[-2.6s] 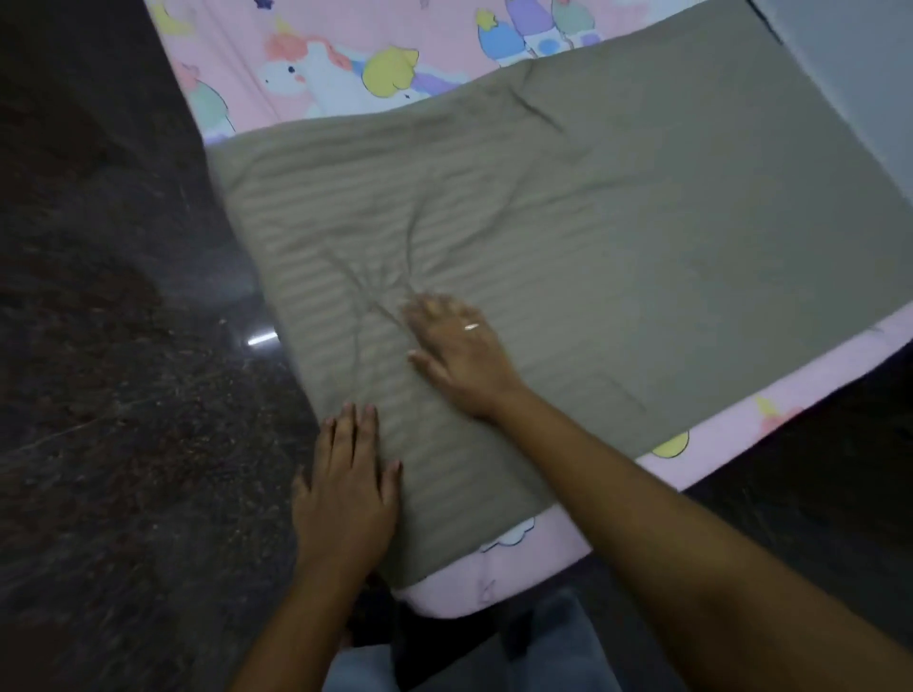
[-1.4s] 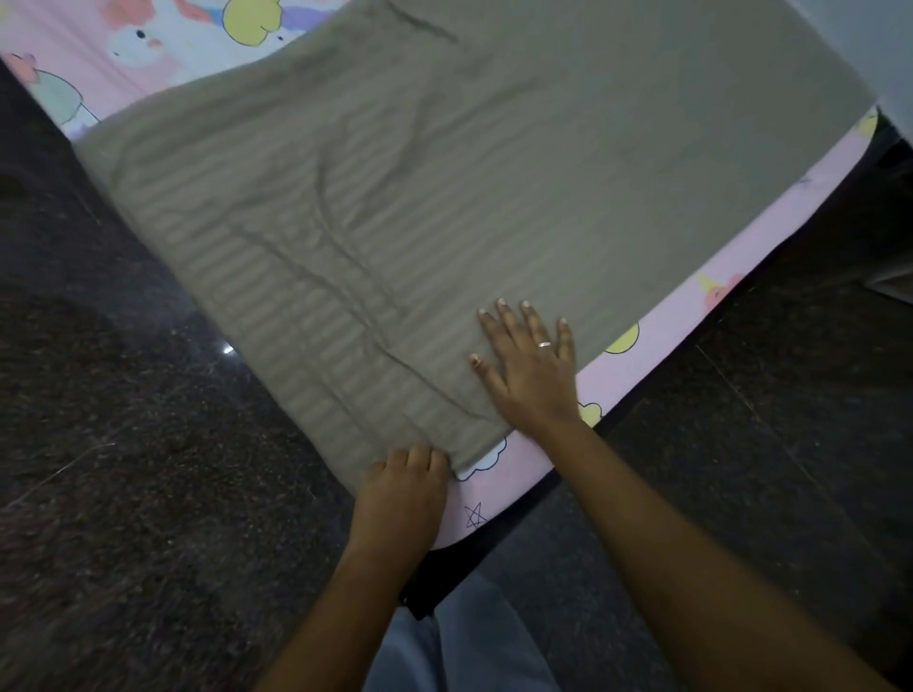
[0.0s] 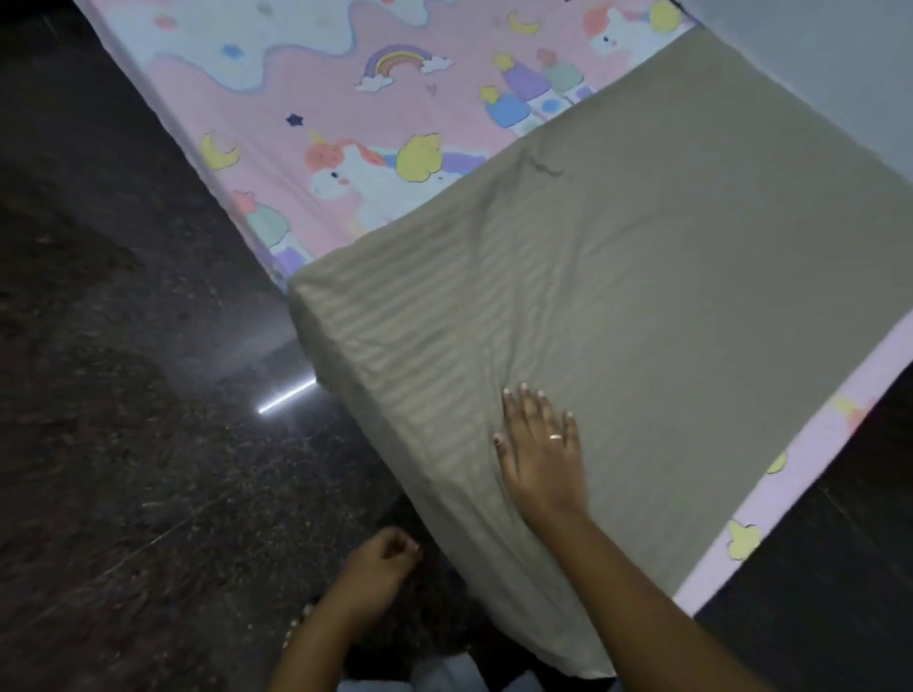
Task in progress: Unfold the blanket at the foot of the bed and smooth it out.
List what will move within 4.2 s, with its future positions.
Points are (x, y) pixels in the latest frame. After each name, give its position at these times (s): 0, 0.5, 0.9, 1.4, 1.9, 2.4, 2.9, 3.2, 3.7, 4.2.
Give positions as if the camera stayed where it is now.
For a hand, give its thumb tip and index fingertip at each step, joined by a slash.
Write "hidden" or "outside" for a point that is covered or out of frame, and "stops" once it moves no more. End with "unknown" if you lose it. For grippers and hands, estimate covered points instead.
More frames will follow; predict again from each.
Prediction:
olive striped blanket: (628, 314) (590, 318) (614, 280) (620, 236) (602, 233) (603, 263) (603, 284) (594, 305) (576, 306) (566, 320)
left hand: (415, 548)/(416, 558) (232, 387)/(232, 394) (340, 268)/(336, 247) (351, 254)/(333, 260) (324, 264)/(325, 250) (327, 283)/(327, 263) (312, 269)/(305, 266) (327, 296)/(345, 272) (444, 428)/(483, 407) (510, 480)/(544, 463)
right hand: (499, 437)/(510, 402) (466, 349)/(506, 325) (459, 281)/(479, 260) (362, 276)/(363, 238) (452, 196)/(478, 181) (481, 260)/(507, 253) (332, 292)/(365, 265) (457, 363)/(498, 352) (580, 435)/(606, 418) (484, 548)/(507, 503)

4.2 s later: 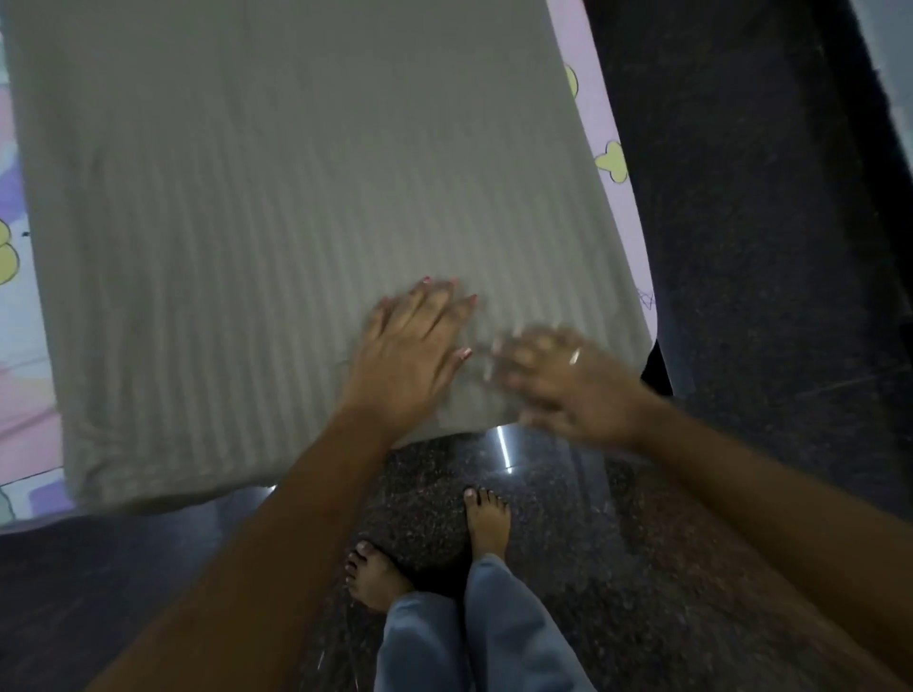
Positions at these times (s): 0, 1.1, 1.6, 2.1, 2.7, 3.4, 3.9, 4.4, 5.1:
olive striped blanket: (314, 193) (314, 193) (314, 193) (270, 235) (234, 244) (242, 239) (259, 245) (240, 266) (248, 256)
left hand: (466, 350)/(465, 304) (278, 463)/(253, 410) (77, 526)/(94, 512) (86, 490)/(126, 481) (117, 505)/(138, 514) (146, 497)/(172, 486) (86, 516)/(99, 526) (107, 451)/(85, 452) (22, 497)/(19, 492)
right hand: (513, 406)/(483, 362) (350, 516)/(324, 460) (196, 406)/(174, 350) (106, 504)/(71, 467) (50, 511)/(55, 511) (113, 465)/(118, 391) (180, 345)/(172, 290) (142, 474)/(106, 417) (184, 388)/(179, 330)

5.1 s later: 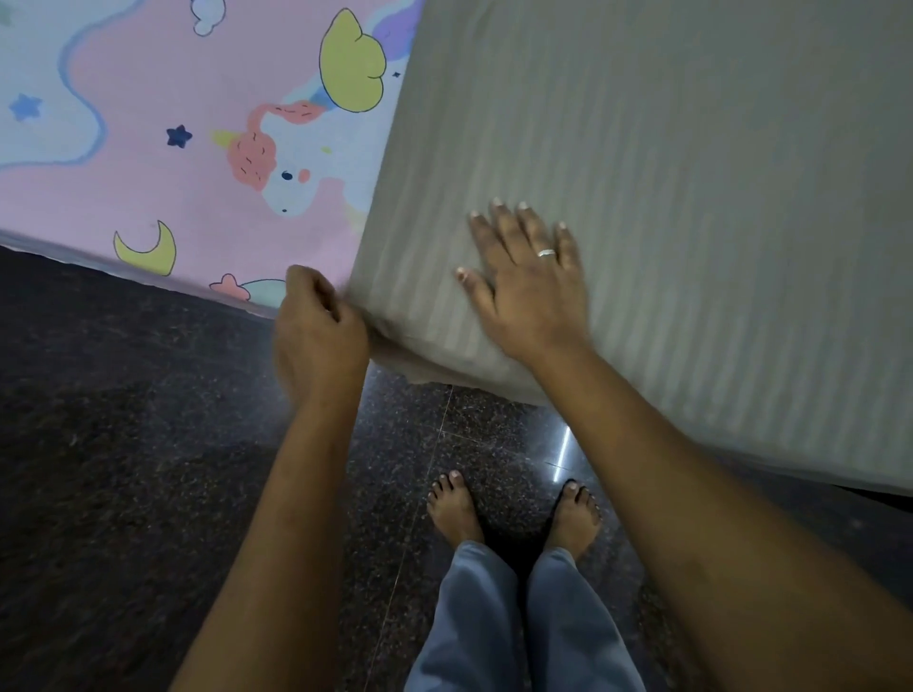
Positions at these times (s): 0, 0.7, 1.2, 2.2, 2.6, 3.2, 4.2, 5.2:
olive striped blanket: (649, 164) (768, 105) (768, 105) (810, 42) (769, 4) (666, 64) stops
left hand: (326, 295)/(326, 290) (600, 318)/(596, 268) (689, 412)/(705, 333) (803, 453)/(773, 368) (844, 365)/(811, 296) (780, 199)/(756, 140) (892, 203)/(801, 205) (661, 181)/(598, 189)
right hand: (466, 266)/(480, 212) (713, 291)/(730, 247) (899, 391)/outside outside outside outside (840, 183)/(771, 156) (644, 31)/(593, 6)

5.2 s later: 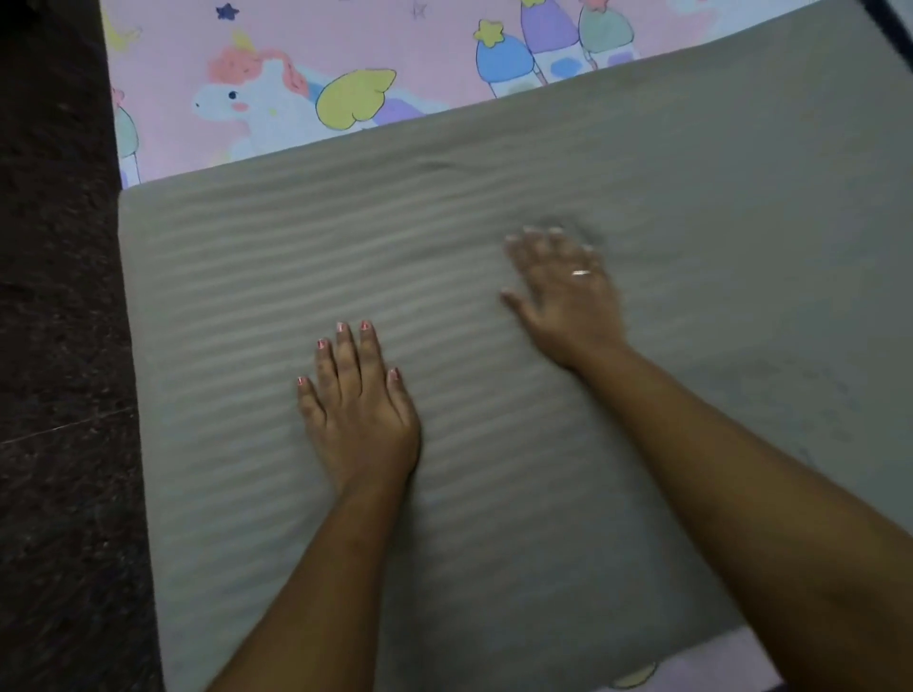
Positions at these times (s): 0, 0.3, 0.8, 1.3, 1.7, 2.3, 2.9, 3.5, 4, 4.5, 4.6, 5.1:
left hand: (389, 376)/(360, 333) (414, 348)/(370, 312) (573, 253)/(531, 209) (629, 188)/(607, 151) (631, 192)/(613, 151) (626, 198)/(609, 158) (616, 208)/(609, 158) (627, 199)/(613, 156) (679, 275)/(642, 233) (525, 276)/(497, 246) (539, 284)/(508, 248) outside/(899, 350)
right hand: (507, 290)/(518, 247) (648, 214)/(694, 189) (709, 178)/(726, 142) (621, 164)/(607, 127) (819, 59)/(841, 26) (645, 137)/(627, 100) (618, 211)/(611, 176) (840, 123)/(887, 93) (865, 205)/(890, 178) (594, 281)/(587, 244) (574, 324)/(562, 290) outside

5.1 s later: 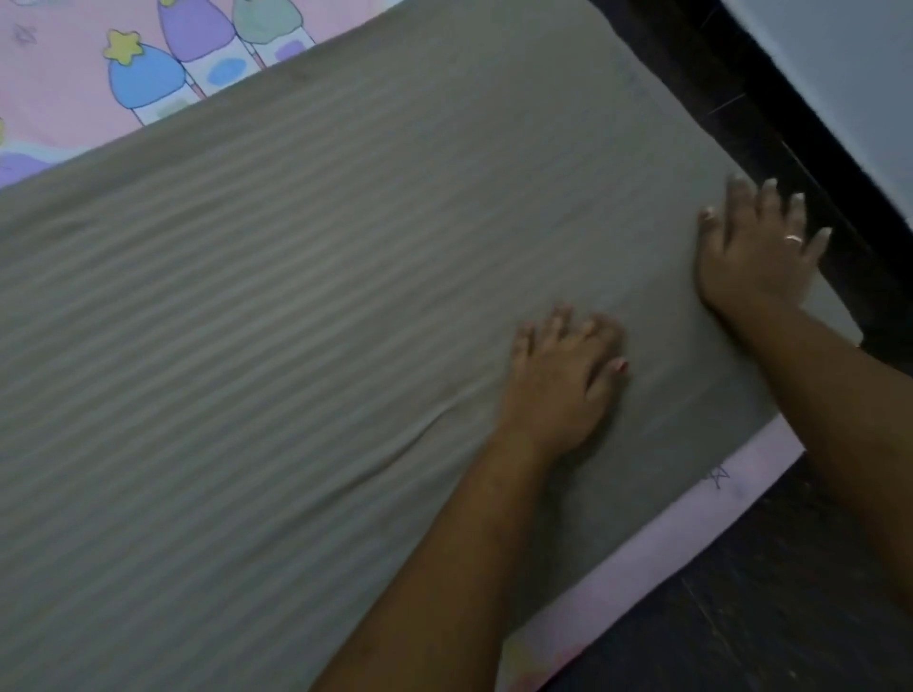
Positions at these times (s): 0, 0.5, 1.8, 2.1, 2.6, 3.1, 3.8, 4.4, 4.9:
left hand: (617, 357)/(607, 313) (444, 415)/(395, 366) outside outside outside outside unknown
right hand: (712, 215)/(744, 184) (466, 482)/(463, 415) outside (275, 421)/(304, 355) outside outside unknown

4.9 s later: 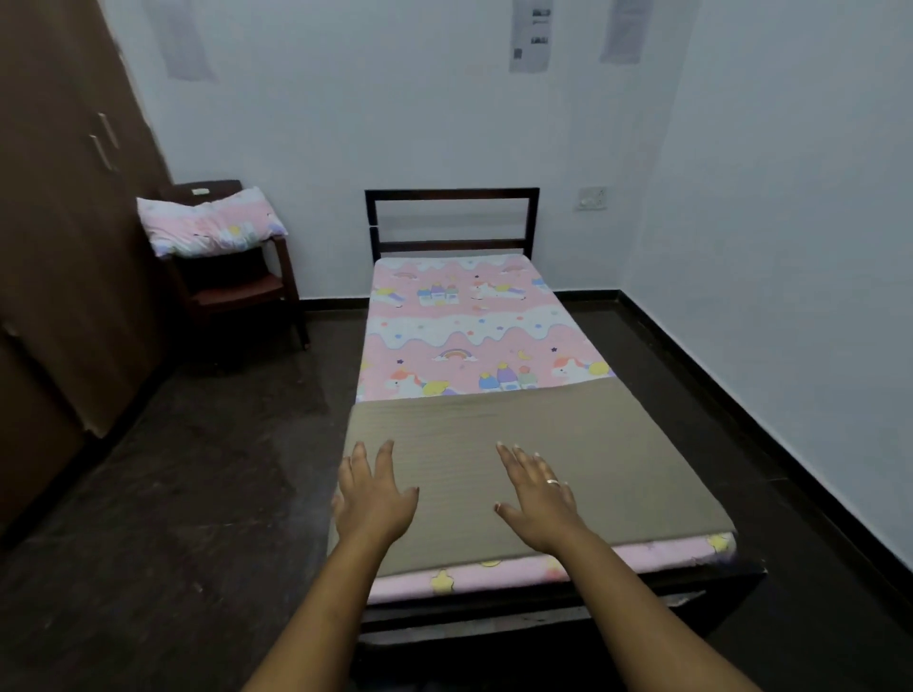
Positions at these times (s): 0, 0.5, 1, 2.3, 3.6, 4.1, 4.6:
left hand: (413, 478)/(385, 433) (266, 499)/(241, 455) (120, 464)/(113, 433) (336, 338)/(348, 328) (371, 335)/(378, 334) (364, 328)/(370, 321) (369, 335)/(384, 333)
right hand: (496, 497)/(500, 438) (332, 502)/(340, 443) (196, 470)/(220, 421) (364, 346)/(384, 337) (419, 357)/(435, 362) (384, 330)/(397, 334) (393, 368)/(408, 384)

